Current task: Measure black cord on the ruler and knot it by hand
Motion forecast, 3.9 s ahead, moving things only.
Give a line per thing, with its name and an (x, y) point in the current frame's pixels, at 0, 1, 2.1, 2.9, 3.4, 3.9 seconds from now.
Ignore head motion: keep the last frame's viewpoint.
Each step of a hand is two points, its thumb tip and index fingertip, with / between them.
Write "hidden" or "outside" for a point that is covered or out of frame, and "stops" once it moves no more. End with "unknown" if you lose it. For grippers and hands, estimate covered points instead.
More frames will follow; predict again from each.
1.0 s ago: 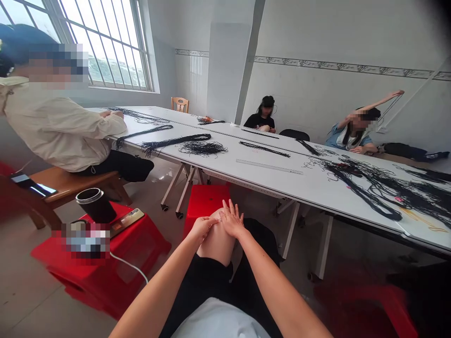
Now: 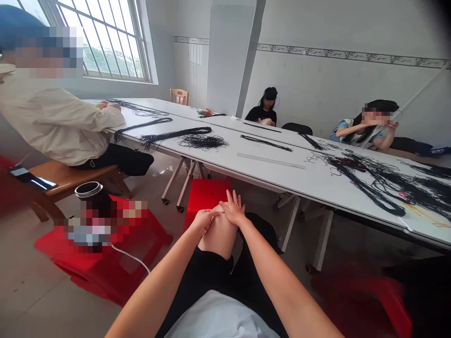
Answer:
thin black cord: (220, 213) (219, 212) (212, 218) (221, 216) (224, 218) (229, 225)
left hand: (221, 211)/(216, 215) (219, 210)/(216, 218) (201, 219)/(199, 228) (225, 213)/(216, 218) (224, 217)/(221, 221) (227, 225)/(223, 229)

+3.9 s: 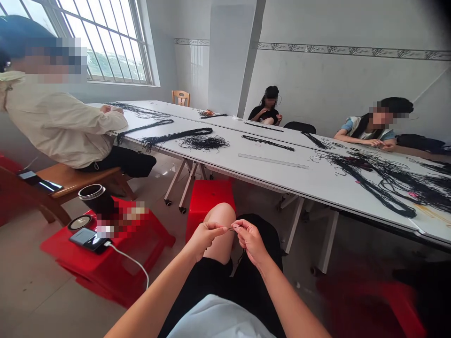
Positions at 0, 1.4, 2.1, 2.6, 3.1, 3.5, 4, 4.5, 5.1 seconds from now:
thin black cord: (230, 228) (223, 226) (220, 228) (219, 230) (219, 231) (218, 227) (218, 224) (219, 222) (220, 220)
left hand: (228, 228)/(224, 232) (218, 226)/(210, 230) (219, 229)/(215, 234) (219, 230)/(215, 234) (219, 233)/(215, 237) (218, 227)/(214, 232) (217, 225)/(210, 228) (217, 223)/(212, 226) (219, 221)/(213, 223)
right hand: (235, 226)/(234, 227) (268, 229)/(265, 215) (220, 240)/(228, 221) (212, 245)/(224, 223) (222, 230)/(232, 214) (221, 222)/(227, 208) (220, 215)/(225, 202) (222, 211)/(226, 198) (223, 206)/(228, 195)

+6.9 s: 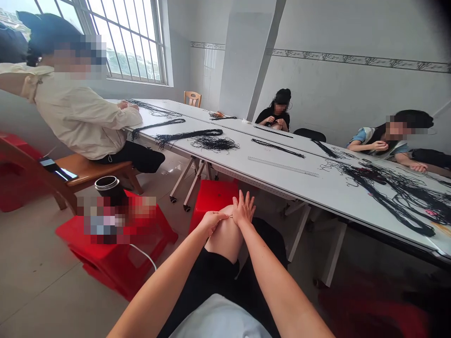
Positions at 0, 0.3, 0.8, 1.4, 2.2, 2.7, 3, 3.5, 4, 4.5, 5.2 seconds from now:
thin black cord: (230, 216) (230, 215) (231, 215) (230, 216) (230, 215) (227, 215) (220, 217) (209, 222) (201, 224) (197, 221) (226, 216)
left hand: (224, 212)/(223, 212) (229, 216)/(222, 218) (225, 212)/(224, 212) (229, 216)/(223, 218) (229, 216)/(223, 220) (223, 210)/(220, 223) (215, 219)/(209, 223) (194, 218)/(197, 226) (187, 224)/(184, 236) (167, 231)/(166, 236) (224, 217)/(223, 217)

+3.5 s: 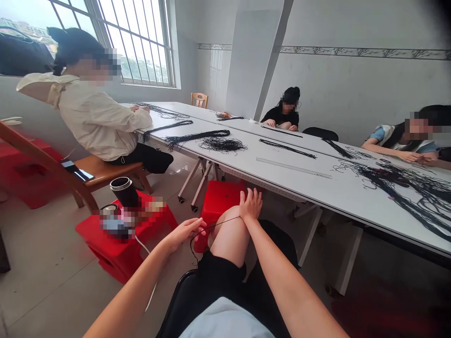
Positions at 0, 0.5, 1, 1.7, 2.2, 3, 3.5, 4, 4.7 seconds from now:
thin black cord: (218, 223) (211, 225) (207, 223) (235, 217) (235, 214) (237, 219) (238, 220) (230, 219) (226, 215)
left hand: (204, 219)/(206, 227) (197, 225)/(194, 237) (179, 232)/(177, 237) (233, 219)/(233, 219) (236, 212)/(234, 213) (239, 217)/(234, 221) (244, 220)/(240, 225) (217, 226)/(219, 229) (218, 213)/(223, 215)

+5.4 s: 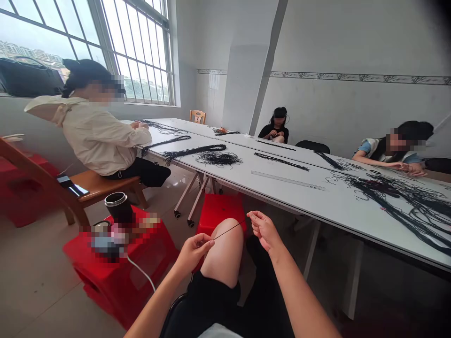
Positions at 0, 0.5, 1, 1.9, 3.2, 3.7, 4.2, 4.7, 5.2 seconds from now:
left hand: (216, 240)/(215, 246) (209, 233)/(209, 250) (209, 236)/(209, 239) (228, 238)/(225, 245) (229, 235)/(225, 241) (233, 233)/(228, 237) stops
right hand: (248, 214)/(248, 217) (249, 215)/(250, 220) (254, 214)/(254, 218) (240, 231)/(238, 236) (232, 227)/(236, 215) (235, 221)/(239, 211) (235, 217)/(240, 209) unknown

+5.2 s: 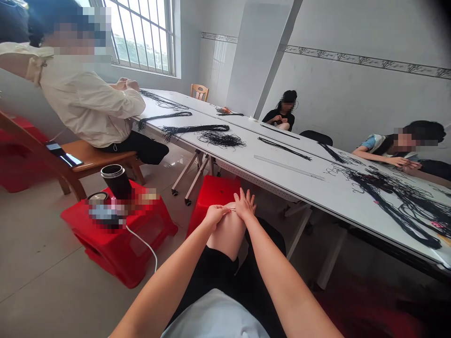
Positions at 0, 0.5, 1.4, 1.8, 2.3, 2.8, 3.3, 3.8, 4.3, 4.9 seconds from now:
thin black cord: (233, 209) (232, 210) (232, 210) (232, 210) (228, 208) (229, 207) (230, 207) (232, 207) (231, 192) (217, 167)
left hand: (232, 210)/(228, 213) (231, 209)/(228, 213) (231, 209)/(228, 213) (231, 208)/(227, 215) (225, 206)/(222, 214) (231, 203)/(227, 211) (232, 206)/(229, 210) (237, 208)/(232, 212) (217, 195)/(215, 197) (215, 166)/(210, 168)

